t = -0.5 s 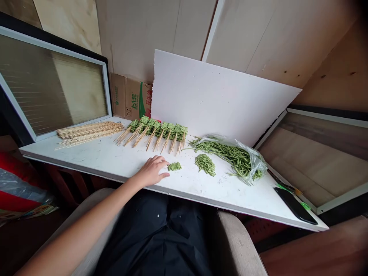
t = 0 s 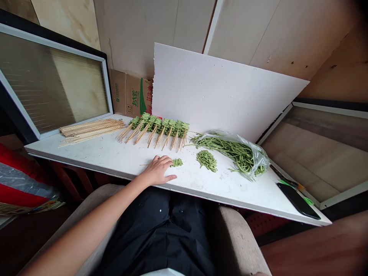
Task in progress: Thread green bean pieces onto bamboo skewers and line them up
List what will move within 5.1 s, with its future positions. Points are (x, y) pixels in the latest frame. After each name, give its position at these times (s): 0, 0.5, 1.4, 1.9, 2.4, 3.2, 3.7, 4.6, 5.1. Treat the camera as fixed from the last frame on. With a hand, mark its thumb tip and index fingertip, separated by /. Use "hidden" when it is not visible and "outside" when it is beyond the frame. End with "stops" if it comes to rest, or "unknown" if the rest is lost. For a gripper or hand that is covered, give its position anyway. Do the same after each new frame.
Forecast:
left hand: (176, 177)/(175, 166) (174, 175)/(175, 166) (174, 174)/(175, 166) (174, 174)/(175, 166) (174, 174)/(175, 166) (161, 163)/(160, 162) (157, 158)/(158, 161) stops

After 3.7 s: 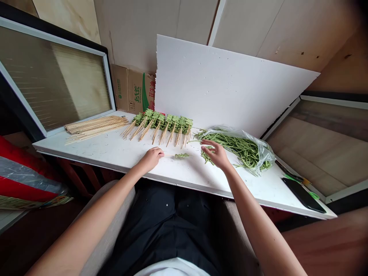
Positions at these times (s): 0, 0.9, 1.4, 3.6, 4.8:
right hand: (202, 146)/(201, 141) (219, 149)/(217, 146) (234, 142)/(234, 134) unknown

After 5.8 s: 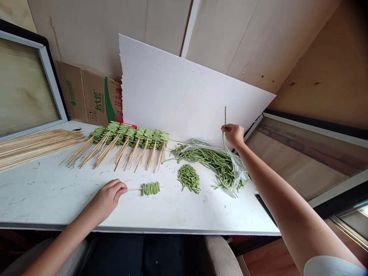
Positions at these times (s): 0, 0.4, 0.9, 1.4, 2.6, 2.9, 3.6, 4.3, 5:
bamboo skewer threaded with green bean pieces: (148, 189) (144, 189) (140, 204) stops
long green bean: hidden (218, 113) (228, 113) (164, 161) (98, 229) (88, 222) (78, 236) (78, 239) (83, 230)
left hand: (125, 188)/(125, 192) (122, 186)/(123, 191) (116, 181)/(117, 183) (134, 198)/(136, 176) (145, 208)/(149, 204) (146, 207)/(151, 200) (150, 208)/(150, 208) (150, 214)/(151, 223) (149, 203)/(154, 196)

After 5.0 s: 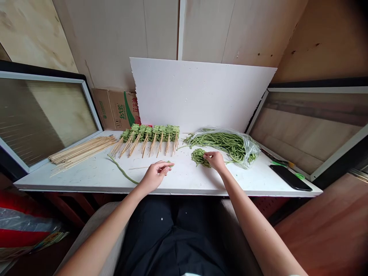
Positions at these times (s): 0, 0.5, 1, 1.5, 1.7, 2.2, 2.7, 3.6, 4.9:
long green bean: (134, 182) (134, 181) (138, 175) (137, 174) (136, 173) (135, 174) (137, 173) (135, 173) (140, 175)
left hand: (171, 167)/(174, 165) (172, 167)/(170, 159) (173, 170)/(172, 166) (175, 171)/(175, 175) (175, 170)/(173, 176) (169, 167)/(172, 163) (171, 170)/(171, 166) (167, 165)/(169, 169) (172, 171)/(172, 170)
right hand: (205, 156)/(204, 154) (185, 165)/(181, 158) (178, 166)/(174, 164) (174, 168)/(173, 173) (175, 169)/(174, 172) (179, 170)/(180, 170) (173, 168)/(173, 168) (180, 161)/(180, 162) (173, 171)/(170, 169)

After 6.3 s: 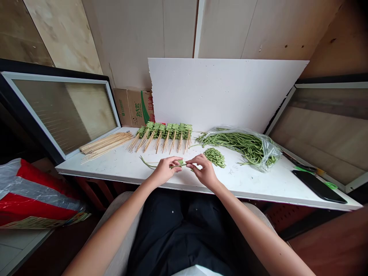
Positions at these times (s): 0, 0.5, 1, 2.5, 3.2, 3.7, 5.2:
left hand: (183, 167)/(183, 160) (185, 168)/(186, 170) (185, 166)/(186, 171) (183, 166)/(184, 160) (186, 168)/(186, 172) (186, 168)/(187, 173) (180, 165)/(184, 159)
right hand: (186, 165)/(185, 164) (187, 165)/(184, 168) (186, 166)/(186, 168) (189, 164)/(187, 163) (189, 166)/(184, 169) (186, 167)/(187, 169) (193, 161)/(191, 161)

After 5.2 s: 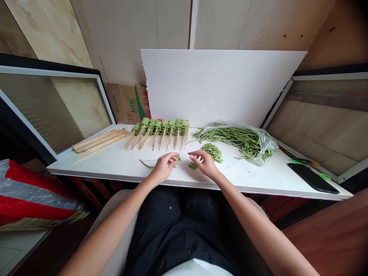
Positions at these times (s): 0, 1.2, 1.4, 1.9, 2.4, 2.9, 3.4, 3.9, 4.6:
long green bean: (153, 168) (154, 168) (154, 168) (155, 162) (155, 166) (168, 164) (174, 161) (173, 162) (173, 165)
left hand: (177, 161)/(181, 156) (179, 163)/(182, 167) (181, 163)/(183, 165) (178, 161)/(181, 165) (177, 159)/(182, 158) (179, 162)/(180, 155) (180, 161)/(180, 161) (182, 162)/(183, 165) (184, 163)/(183, 170)
right hand: (190, 157)/(188, 157) (184, 162)/(183, 163) (187, 160)/(183, 162) (187, 158)/(186, 163) (193, 158)/(198, 163) (183, 163)/(182, 159) (183, 163)/(181, 159) (185, 161)/(180, 162) (186, 158)/(186, 161)

